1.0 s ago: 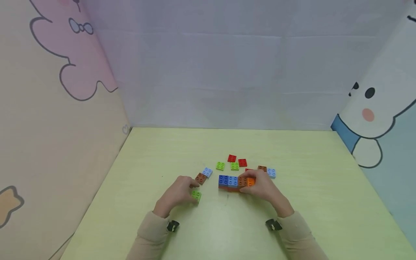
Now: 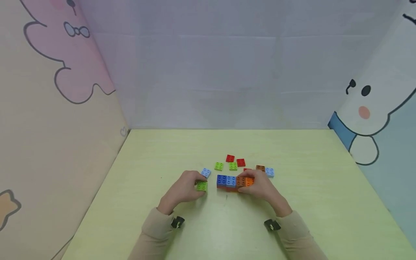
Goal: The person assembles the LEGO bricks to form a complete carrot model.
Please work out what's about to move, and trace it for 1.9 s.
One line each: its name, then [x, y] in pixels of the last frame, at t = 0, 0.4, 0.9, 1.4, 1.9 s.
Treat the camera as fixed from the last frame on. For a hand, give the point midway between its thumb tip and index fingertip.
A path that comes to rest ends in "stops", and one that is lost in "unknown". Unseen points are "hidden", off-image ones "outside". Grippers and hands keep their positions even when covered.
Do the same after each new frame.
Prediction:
lime green square brick: [202, 186] [213, 177] [224, 177] stops
left hand: [205, 187] [217, 179] [227, 178] stops

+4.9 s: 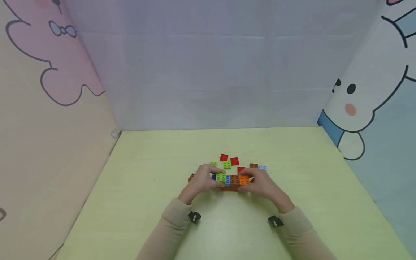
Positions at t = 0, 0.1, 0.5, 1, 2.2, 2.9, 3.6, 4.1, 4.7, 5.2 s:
light blue square brick: [263, 168] [263, 168] [263, 168] [263, 169] [245, 174] [242, 179] stops
right hand: [236, 183] [239, 183] [254, 176] [260, 170] [242, 176] [238, 181] stops

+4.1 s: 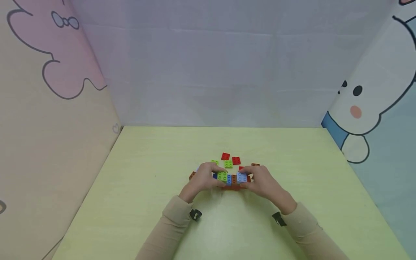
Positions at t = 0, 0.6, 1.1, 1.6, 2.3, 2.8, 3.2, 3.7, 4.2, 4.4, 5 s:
brown square brick: [192, 176] [192, 176] [192, 176] [192, 176] [192, 176] [192, 176] [195, 175] [195, 174] [208, 168] [219, 169] [233, 173]
left hand: [225, 178] [225, 178] [225, 178] [225, 179] [221, 179] [203, 175] [196, 176] [193, 177] [209, 169] [219, 171] [233, 174]

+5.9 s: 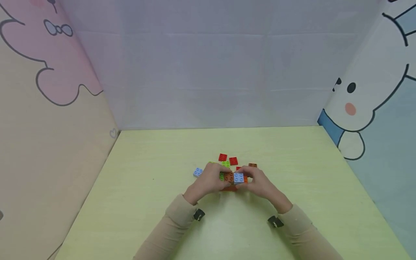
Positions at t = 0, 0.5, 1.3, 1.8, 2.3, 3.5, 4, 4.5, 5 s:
light blue square brick: [198, 172] [198, 172] [198, 172] [198, 172] [198, 172] [198, 172] [199, 172] [199, 171] [208, 168]
left hand: [231, 180] [230, 180] [230, 180] [229, 180] [230, 180] [203, 170] [199, 171] [199, 172] [208, 169]

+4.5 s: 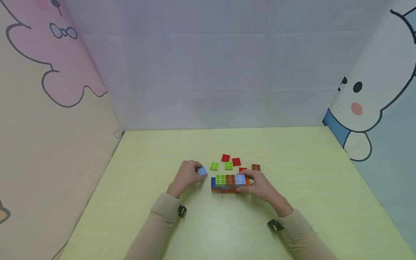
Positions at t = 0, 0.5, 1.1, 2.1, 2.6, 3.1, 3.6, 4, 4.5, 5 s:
light blue square brick: [202, 171] [210, 168] [225, 176] stops
left hand: [202, 172] [211, 170] [225, 177] [226, 179] [226, 179] [226, 179] [226, 180] [226, 182] [222, 184] [220, 185]

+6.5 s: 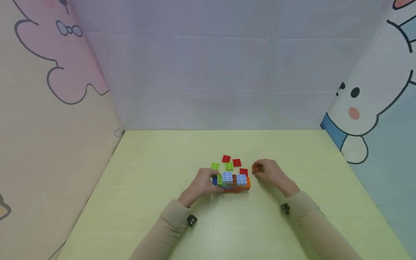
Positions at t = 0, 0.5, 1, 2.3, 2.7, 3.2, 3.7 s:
brown square brick: [257, 169] [256, 166] [245, 168] [238, 176] stops
right hand: [253, 170] [251, 168] [240, 169] [233, 178] stops

